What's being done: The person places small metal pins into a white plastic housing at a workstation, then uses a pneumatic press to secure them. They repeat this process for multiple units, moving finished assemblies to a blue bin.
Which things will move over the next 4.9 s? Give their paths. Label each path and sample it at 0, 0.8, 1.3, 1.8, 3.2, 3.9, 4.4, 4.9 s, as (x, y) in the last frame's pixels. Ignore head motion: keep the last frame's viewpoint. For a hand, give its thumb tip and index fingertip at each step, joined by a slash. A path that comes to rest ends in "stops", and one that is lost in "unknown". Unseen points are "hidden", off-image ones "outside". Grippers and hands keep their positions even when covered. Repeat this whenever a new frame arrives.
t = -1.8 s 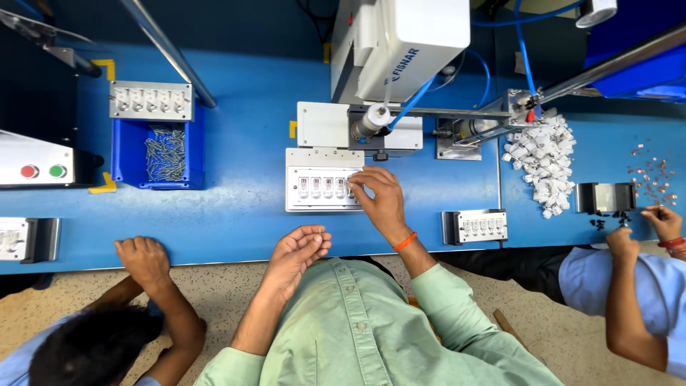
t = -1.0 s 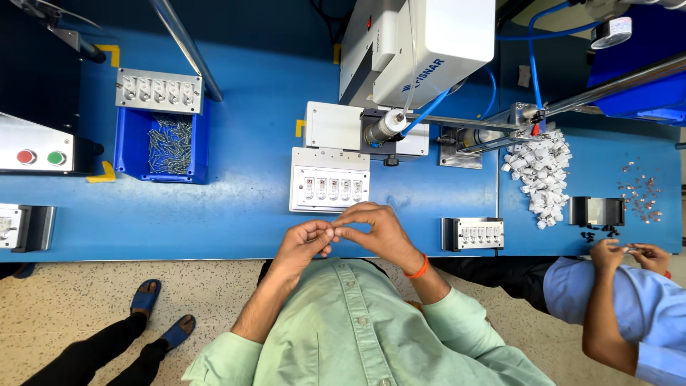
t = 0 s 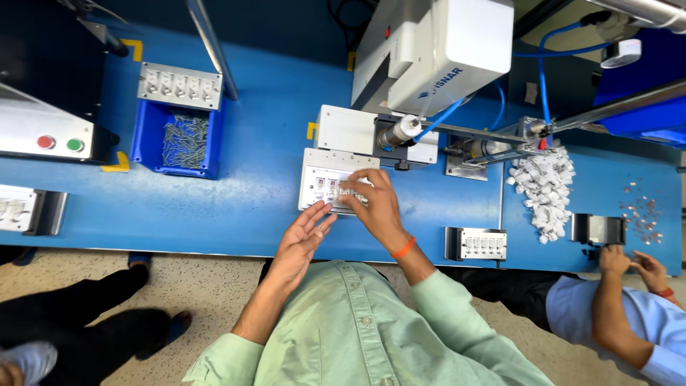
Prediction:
few small metal pins: hidden (319, 220) (312, 214) (315, 219) (333, 214) hidden hidden hidden
left hand: (322, 233)/(324, 202) (320, 222)/(328, 208) (307, 215)/(317, 213) (314, 221)/(322, 218) (333, 217)/(338, 213) (317, 219)/(320, 208) (318, 218)/(322, 208) (331, 221)/(329, 205)
right hand: (341, 200)/(341, 187) (329, 227)/(328, 218) (338, 210)/(337, 203) (339, 189)/(340, 186) (339, 223)/(336, 214) (352, 184)/(353, 182) (347, 188)/(349, 174) (346, 209)/(348, 166)

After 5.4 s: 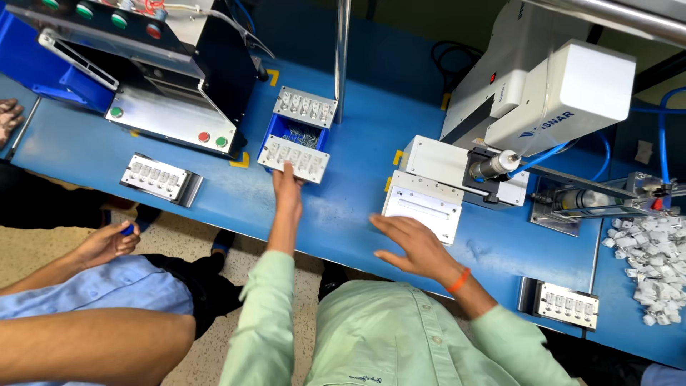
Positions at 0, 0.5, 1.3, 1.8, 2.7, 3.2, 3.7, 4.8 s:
metal fixture plate with five white housings: (293, 159) (287, 149) (286, 141) stops
metal fixture plate with five white housings: (568, 306) (568, 306) (522, 254) (407, 193) (394, 211) stops
left hand: (289, 164)/(288, 156) (281, 155)/(282, 147) (282, 232)/(272, 220) (345, 251)/(327, 215) (344, 253)/(326, 220) (336, 238)/(317, 221) (273, 170)/(270, 164) (276, 165)/(278, 163)
right hand: (378, 255)/(373, 219) (442, 286)/(443, 268) (480, 284)/(474, 248) (358, 230)/(357, 196) (410, 175)/(412, 166) (414, 97)/(421, 75) (430, 267)/(451, 239) (427, 280)/(454, 251)

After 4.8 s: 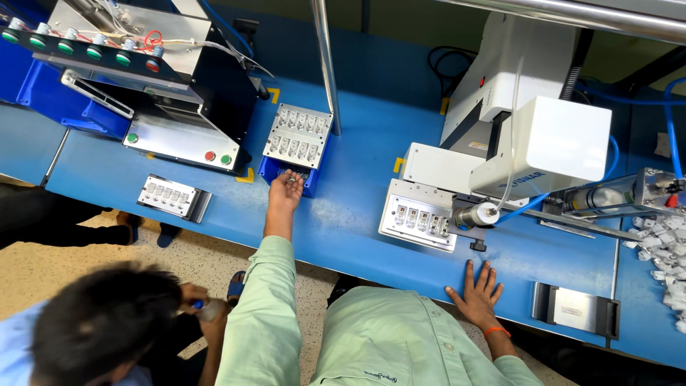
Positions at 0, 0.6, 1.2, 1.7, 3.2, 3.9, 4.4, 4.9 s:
bunch of small metal pins: (293, 180) (340, 230) (371, 253) (372, 256) (370, 256) (364, 257) (368, 260) (374, 255)
left hand: (289, 169)/(291, 166) (341, 227)/(343, 222) (367, 258)/(370, 249) (370, 261)/(368, 247) (369, 262)/(364, 248) (363, 262)/(359, 247) stops
right hand: (441, 284)/(469, 254) (435, 292)/(448, 273) (386, 250)/(383, 245) (373, 256)/(374, 251) (389, 245)/(380, 245) (369, 263)/(367, 251) (372, 264)/(371, 253) (376, 257)/(376, 257)

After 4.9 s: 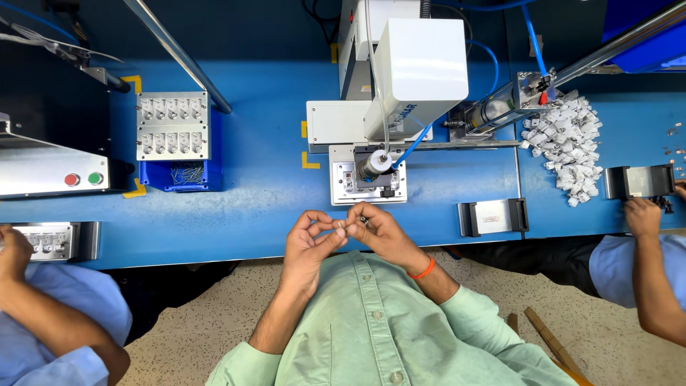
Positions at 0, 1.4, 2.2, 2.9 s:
bunch of small metal pins: (347, 225) (403, 228) (395, 230) (393, 229)
left hand: (339, 231)/(329, 221) (253, 143)/(249, 136) (243, 130)/(236, 128) (246, 126)/(241, 125)
right hand: (350, 229)/(350, 227) (409, 206)/(400, 220) (400, 213)/(392, 224) (396, 210)/(387, 223)

